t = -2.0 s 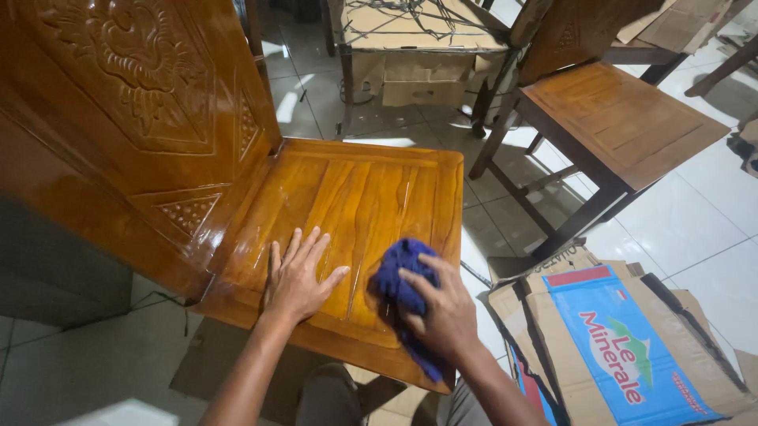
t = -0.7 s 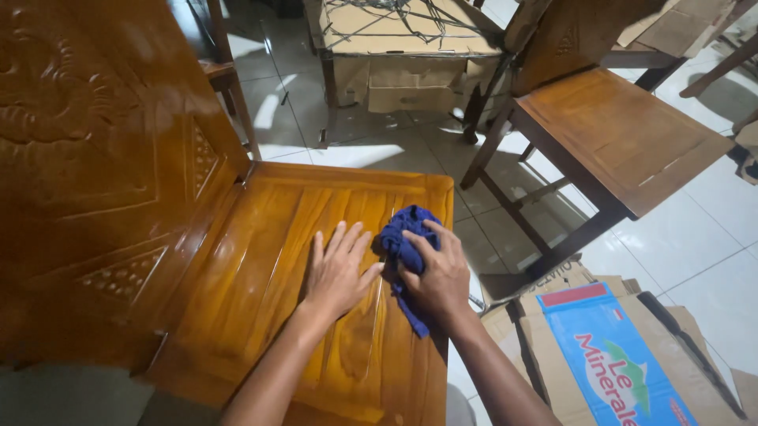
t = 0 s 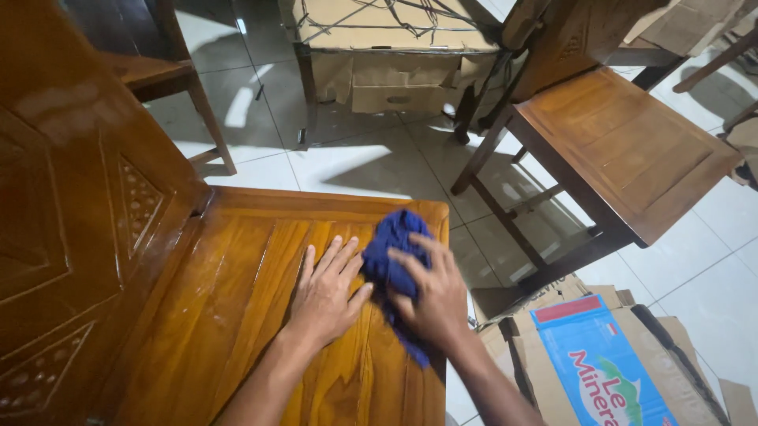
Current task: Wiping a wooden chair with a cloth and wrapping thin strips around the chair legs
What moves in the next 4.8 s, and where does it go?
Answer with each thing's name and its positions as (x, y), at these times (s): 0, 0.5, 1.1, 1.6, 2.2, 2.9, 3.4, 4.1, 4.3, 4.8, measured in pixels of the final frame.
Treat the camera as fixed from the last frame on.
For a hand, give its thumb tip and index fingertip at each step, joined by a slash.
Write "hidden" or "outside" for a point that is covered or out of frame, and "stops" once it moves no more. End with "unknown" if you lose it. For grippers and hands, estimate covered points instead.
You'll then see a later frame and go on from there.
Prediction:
dark blue cloth: (397, 260) (406, 225) (411, 230) (354, 300) (354, 256) (342, 257) (330, 226) (321, 225) (275, 221) (264, 253)
left hand: (370, 286)/(363, 256) (365, 278)/(354, 241) (331, 263)/(328, 234) (313, 257)/(306, 229) (311, 257)/(309, 231) (309, 267)/(304, 229) (304, 260)/(303, 231) (265, 290)/(255, 262) (258, 287)/(249, 262) (238, 273)/(230, 247)
right hand: (394, 291)/(391, 254) (402, 245)/(404, 211) (406, 251)/(412, 217) (353, 349)/(345, 297) (351, 291)/(346, 251) (348, 298)/(331, 254) (328, 262)/(323, 218) (317, 250)/(316, 212) (272, 245)/(272, 207) (280, 285)/(259, 248)

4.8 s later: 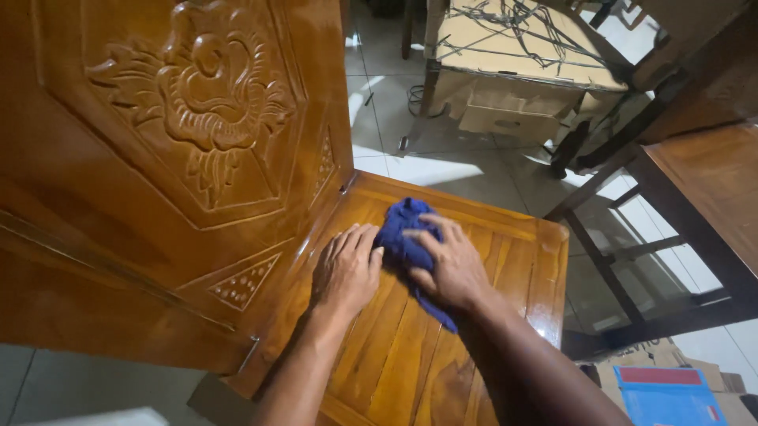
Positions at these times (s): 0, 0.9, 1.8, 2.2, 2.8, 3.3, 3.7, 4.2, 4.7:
dark blue cloth: (409, 240) (362, 216) (435, 256) (354, 230) (309, 297) (352, 379) (389, 333) (273, 365) outside
left hand: (380, 251)/(378, 227) (358, 248)/(355, 234) (355, 369)/(348, 341) (351, 358)/(339, 333) (316, 362)/(311, 350) outside outside/(292, 410) outside outside
right hand: (415, 273)/(406, 234) (356, 247)/(353, 214) (419, 278)/(425, 245) (345, 254)/(348, 217) (312, 335)/(293, 294) outside/(339, 384) (389, 376)/(383, 326) (273, 418)/(257, 366) outside

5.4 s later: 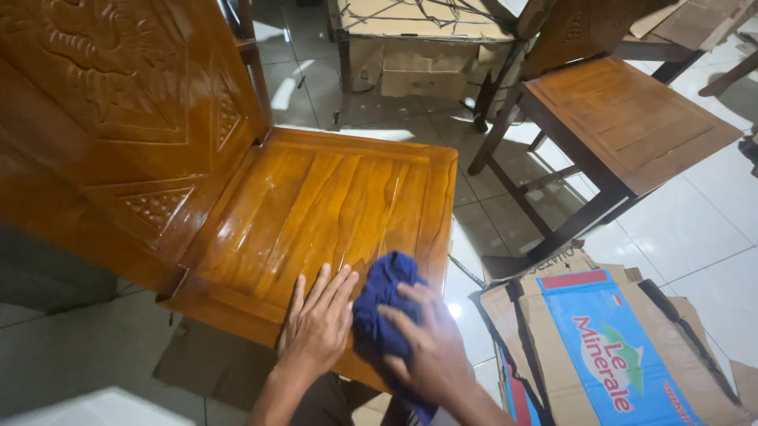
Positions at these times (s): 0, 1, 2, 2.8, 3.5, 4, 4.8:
dark blue cloth: (391, 310) (324, 324) (280, 317) (418, 328) (426, 345) (433, 351) (449, 209)
left hand: (350, 308)/(353, 274) (288, 358)/(281, 315) (277, 357)/(252, 313) (385, 342)/(397, 310) (393, 349)/(400, 302) (398, 349)/(405, 309) (426, 270)/(414, 229)
right hand: (388, 358)/(384, 308) (341, 382)/(315, 335) (292, 373)/(266, 325) (400, 384)/(408, 334) (413, 377)/(432, 331) (422, 387)/(434, 340) (444, 226)/(452, 193)

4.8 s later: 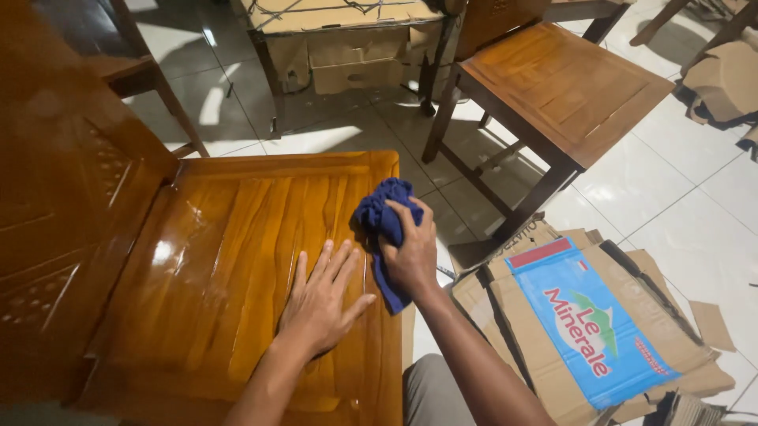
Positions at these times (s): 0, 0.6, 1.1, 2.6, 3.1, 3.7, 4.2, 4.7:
dark blue cloth: (388, 222) (386, 191) (379, 285) (320, 381) (261, 358) (171, 349) (98, 346) (193, 376)
left hand: (372, 297)/(354, 251) (370, 296)/(354, 252) (342, 313)/(342, 281) (273, 403)/(272, 364) outside/(193, 376) (138, 424)/(97, 381) outside/(60, 412) (191, 417)/(177, 367)
right hand: (386, 241)/(389, 205) (387, 206)/(385, 173) (375, 320)/(371, 277) outside/(305, 388) (270, 418)/(246, 363) (209, 381)/(152, 353) (106, 392)/(56, 356) outside/(170, 400)

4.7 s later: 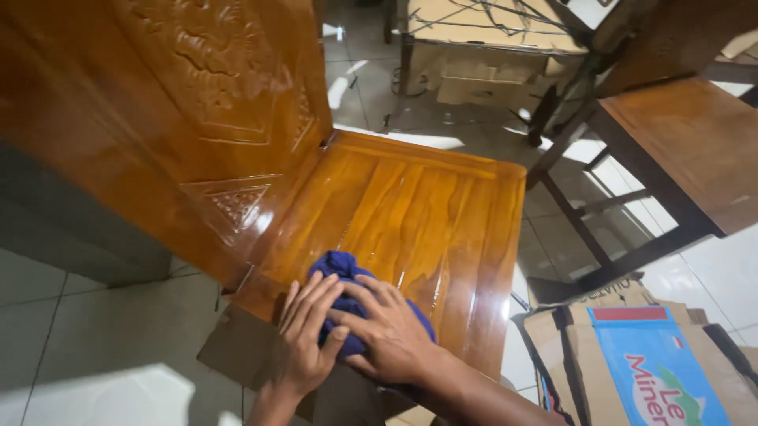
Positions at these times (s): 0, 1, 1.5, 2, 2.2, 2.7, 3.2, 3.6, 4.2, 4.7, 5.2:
dark blue cloth: (346, 298) (459, 326) (477, 308) (481, 383) (489, 391) outside outside outside outside outside outside
left hand: (349, 327)/(340, 285) (406, 327)/(398, 280) (403, 330)/(395, 283) (403, 328)/(394, 280) (402, 330)/(393, 280) outside/(537, 415) outside outside outside (454, 409)/(454, 371) (447, 373)/(465, 368)
right hand: (353, 356)/(329, 309) (443, 370)/(445, 319) (460, 340)/(461, 291) (450, 417)/(456, 369) (452, 412)/(463, 371) outside outside outside outside outside outside

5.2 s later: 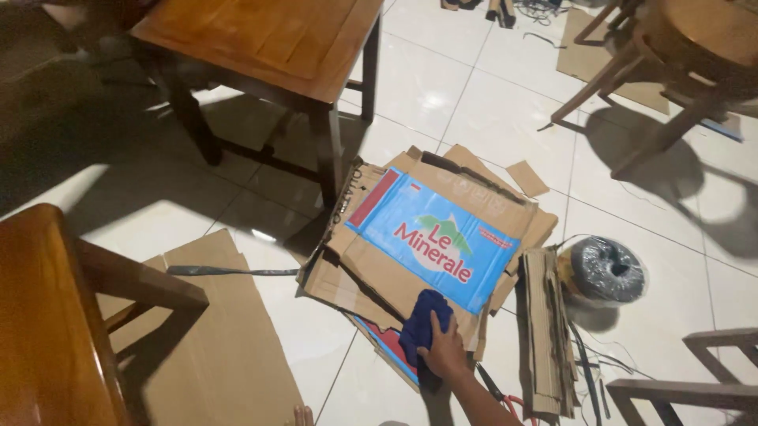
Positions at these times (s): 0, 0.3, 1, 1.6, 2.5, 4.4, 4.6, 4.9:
dark blue cloth: (425, 323) (426, 325) (435, 323) (420, 338) (425, 348) stops
bundle of cardboard strips: (545, 331) (545, 331) (545, 331) (545, 331) (545, 331) (539, 334) (537, 339) (525, 392)
left hand: (302, 395)/(305, 381) (300, 403)/(300, 386) (324, 423)/(320, 397) outside outside unknown
right hand: (422, 351)/(435, 310) (423, 351)/(434, 314) (431, 348)/(442, 313) (419, 372)/(434, 335) outside (544, 385)/(570, 375) (535, 388)/(550, 381) outside

